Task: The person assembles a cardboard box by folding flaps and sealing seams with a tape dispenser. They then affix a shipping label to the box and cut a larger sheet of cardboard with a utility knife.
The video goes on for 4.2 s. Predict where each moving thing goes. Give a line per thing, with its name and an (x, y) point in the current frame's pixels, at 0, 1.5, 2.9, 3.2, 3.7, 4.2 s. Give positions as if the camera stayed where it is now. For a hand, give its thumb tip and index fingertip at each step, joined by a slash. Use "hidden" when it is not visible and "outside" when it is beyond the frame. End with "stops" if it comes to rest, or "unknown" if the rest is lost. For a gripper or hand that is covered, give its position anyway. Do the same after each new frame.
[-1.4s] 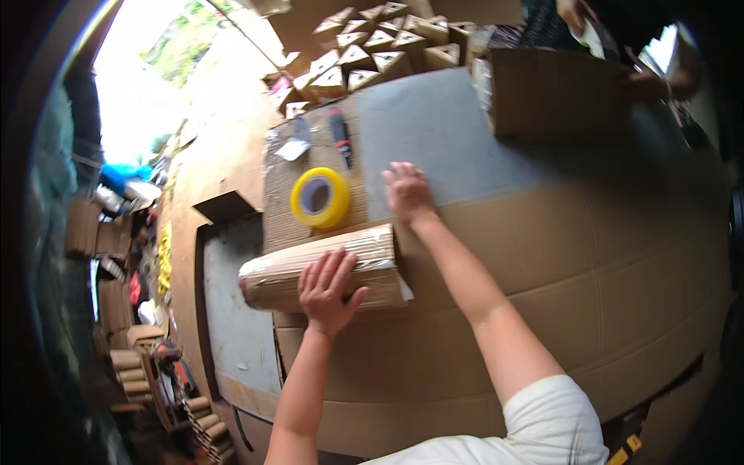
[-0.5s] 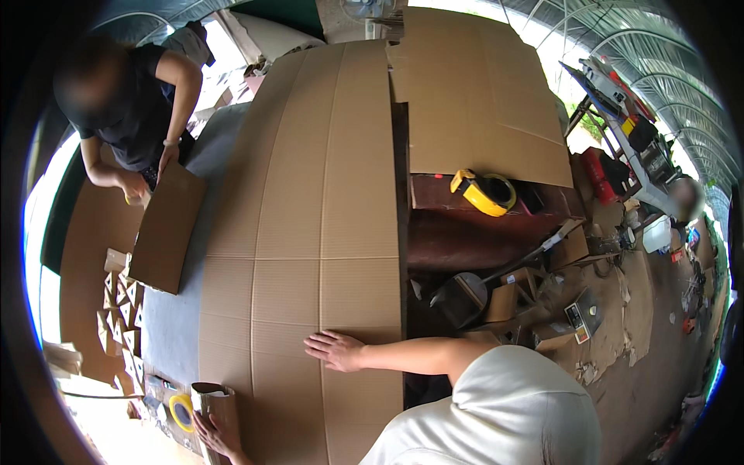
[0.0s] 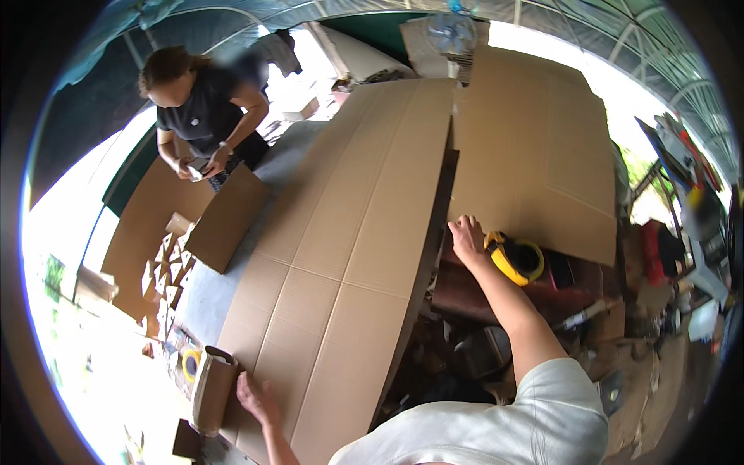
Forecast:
red and black utility knife: hidden (330, 331) (294, 372) (244, 342) (227, 339) (226, 337)
left hand: (265, 383)/(244, 373) (267, 413)/(254, 402) (226, 340)/(227, 340) stops
right hand: (454, 231)/(451, 227) (330, 332)/(325, 321) (294, 380)/(294, 368) (248, 349)/(243, 333) (231, 341)/(225, 331) (236, 342)/(224, 329)

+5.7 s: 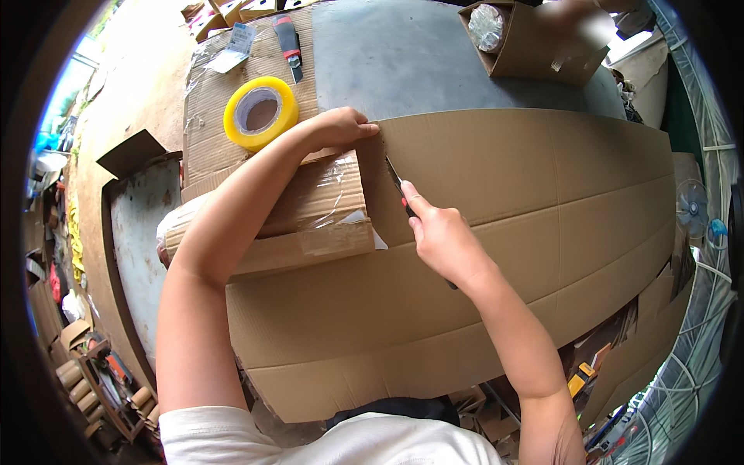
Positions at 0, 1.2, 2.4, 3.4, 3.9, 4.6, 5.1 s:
cardboard-wrapped tube: (282, 215) (282, 215) (282, 215) (282, 215) (259, 215) (220, 448) (181, 413)
red and black utility knife: (406, 200) (414, 253) (421, 283) (496, 327) (253, 408) outside (204, 451)
left hand: (376, 131)/(362, 134) (381, 122)/(366, 125) (379, 112)/(368, 114) (229, 179)/(198, 160) (175, 293)/(185, 281) (225, 415)/(230, 411) (204, 415)/(203, 411)
right hand: (417, 218)/(411, 186) (427, 268)/(419, 234) (440, 320)/(432, 284) (454, 340)/(463, 340) (237, 392)/(231, 400) outside (200, 441)/(197, 441)

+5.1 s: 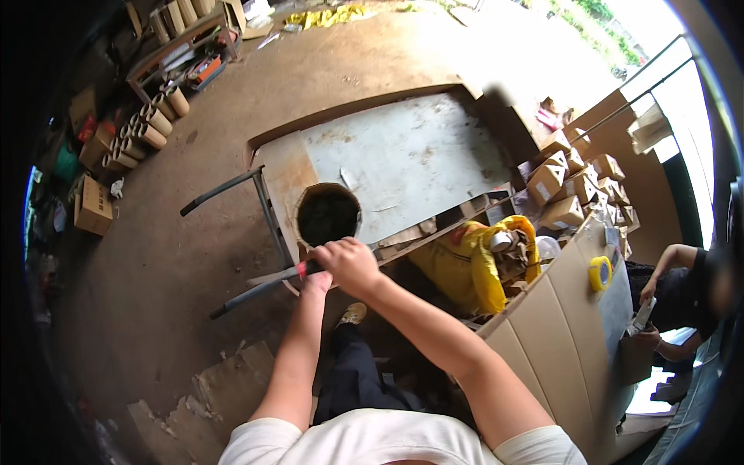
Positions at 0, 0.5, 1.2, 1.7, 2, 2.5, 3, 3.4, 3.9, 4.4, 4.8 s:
cardboard-wrapped tube: (328, 221) (325, 207) (363, 218) stops
red and black utility knife: (298, 270) (295, 237) (546, 396) (538, 394) (539, 398) (576, 377) (565, 385) (561, 389) (562, 387) (541, 407) (521, 424)
smaller three-panel cardboard piece: hidden hidden hidden (537, 336) (548, 338) (568, 338) (576, 344) (576, 345) (583, 347) (588, 355) (585, 363)
left hand: (306, 248)/(318, 247) (307, 237)/(320, 239) (539, 324)/(538, 318) (578, 305)/(584, 292) (592, 308)/(586, 293) (610, 310)/(601, 294) (616, 311)/(608, 293) (617, 309)/(609, 291) (621, 309)/(615, 288) (627, 308)/(622, 288) (628, 308)/(625, 290)
right hand: (325, 265)/(324, 260) (324, 242)/(325, 235) (540, 400)/(539, 400) (534, 397)/(532, 396) (535, 400)/(534, 398) (571, 385)/(580, 375) (561, 395)/(570, 383) (556, 399)/(564, 387) (556, 399)/(566, 387) (531, 421)/(543, 408) (513, 438)/(527, 422)

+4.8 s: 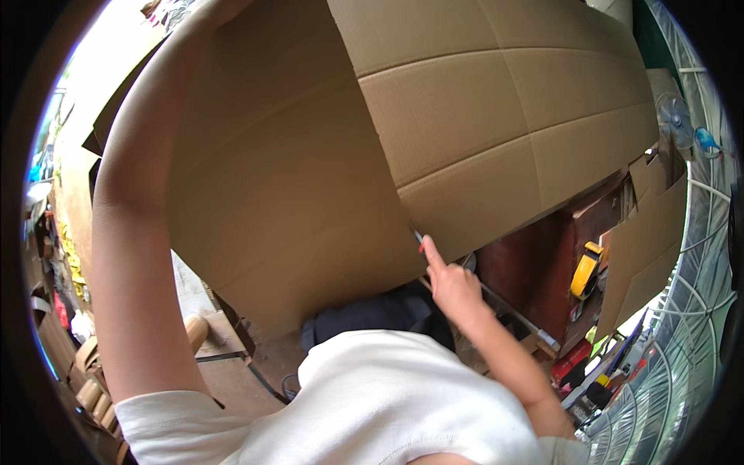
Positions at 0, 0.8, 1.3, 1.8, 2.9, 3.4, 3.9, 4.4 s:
red and black utility knife: (421, 244) (492, 261) (446, 175) (432, 163) (667, 198) (621, 238) (590, 184) (458, 184)
large creased cardboard sheet: (511, 99) (511, 99) (511, 99) (541, 91) (601, 136) (619, 173) (610, 174) (594, 172)
smaller three-panel cardboard piece: (285, 174) (296, 172) (282, 173) (209, 200) (433, 256) (308, 187) (319, 188) (294, 205)
left hand: outside outside (216, 246)/(208, 253) (217, 369)/(204, 368) (409, 211)/(353, 173) (294, 278)/(297, 266) (300, 270)/(301, 258) (344, 266)/(354, 260)
right hand: (436, 268)/(426, 232) (492, 277)/(503, 256) (451, 194)/(467, 184) (438, 187)/(456, 177) (663, 189)/(664, 195) (610, 236)/(615, 235) (584, 200)/(590, 205) (442, 204)/(453, 199)

